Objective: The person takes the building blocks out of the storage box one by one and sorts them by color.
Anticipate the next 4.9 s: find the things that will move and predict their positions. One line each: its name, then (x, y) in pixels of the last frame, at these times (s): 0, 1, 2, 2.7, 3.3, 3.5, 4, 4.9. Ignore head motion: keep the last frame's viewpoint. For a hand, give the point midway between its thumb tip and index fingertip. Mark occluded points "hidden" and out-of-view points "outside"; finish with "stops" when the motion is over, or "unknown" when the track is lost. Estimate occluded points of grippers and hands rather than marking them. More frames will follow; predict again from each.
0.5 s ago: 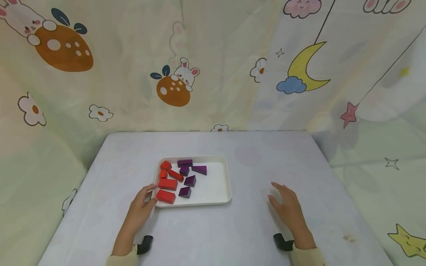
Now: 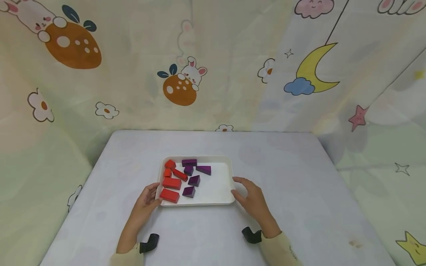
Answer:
purple trapezoid block: (189, 191) (189, 191) (234, 167) (243, 164) stops
purple trapezoid block: (194, 180) (194, 180) (194, 180) (194, 180) (194, 180) (194, 180) (194, 180) (205, 178)
right hand: (235, 187) (192, 191) (239, 166) (248, 162) (243, 160) (232, 165) (206, 175) (208, 175)

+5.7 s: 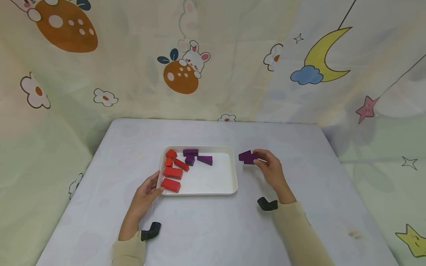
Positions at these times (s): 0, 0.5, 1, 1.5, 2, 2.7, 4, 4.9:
purple trapezoid block: (251, 159) (261, 155) (258, 156) stops
long tapered purple block: (206, 160) (206, 160) (206, 160) (206, 160) (206, 160) (206, 161) (276, 150) (274, 158)
right hand: (256, 156) (267, 151) (265, 153) (249, 149) (217, 157) (209, 162) (280, 150) (278, 149)

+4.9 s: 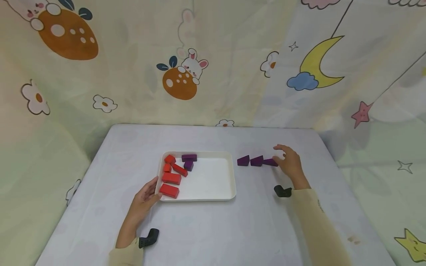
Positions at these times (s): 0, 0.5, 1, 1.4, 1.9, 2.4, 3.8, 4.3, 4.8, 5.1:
purple pentagonal block: (188, 166) (188, 166) (188, 166) (188, 166) (188, 164) (200, 161) (280, 153) (283, 160) stops
right hand: (276, 153) (246, 147) (217, 153) (200, 159) (191, 165) (201, 161) (284, 152) (289, 158) (289, 153) (275, 146)

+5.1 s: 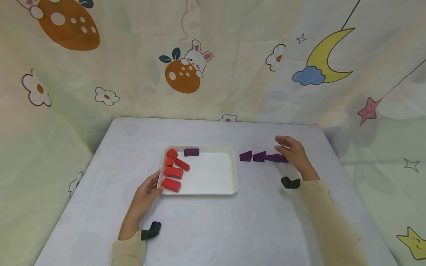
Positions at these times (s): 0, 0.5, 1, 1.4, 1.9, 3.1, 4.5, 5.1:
purple rectangular block: (192, 152) (192, 152) (192, 152) (192, 152) (191, 151) (222, 150) (301, 156) (298, 158)
right hand: (278, 143) (245, 142) (220, 147) (206, 152) (199, 153) (230, 149) (308, 156) (305, 151)

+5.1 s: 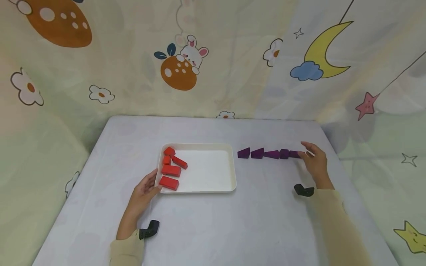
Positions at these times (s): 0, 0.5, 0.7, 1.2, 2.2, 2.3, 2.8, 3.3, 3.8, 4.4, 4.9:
large red rectangular block: (169, 183) (169, 183) (169, 183) (169, 183) (168, 182) (168, 182) (184, 175) (219, 166) (242, 161) (243, 165) (241, 166)
right hand: (303, 148) (260, 153) (246, 156) (214, 164) (172, 184) (172, 184) (190, 175) (225, 167) (249, 160) (251, 163) (245, 158)

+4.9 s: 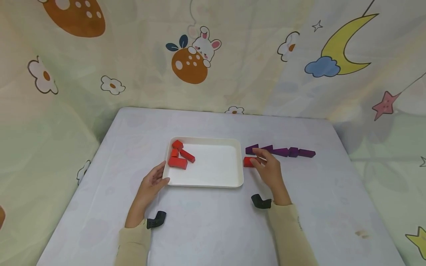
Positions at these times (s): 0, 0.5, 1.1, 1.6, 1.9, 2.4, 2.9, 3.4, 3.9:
large red rectangular block: (178, 163) (178, 163) (178, 163) (178, 163) (178, 162) (182, 162) (212, 159) (247, 159) (270, 158)
right hand: (254, 155) (229, 157) (201, 163) (188, 163) (184, 163) (189, 163) (220, 160) (255, 159) (278, 158)

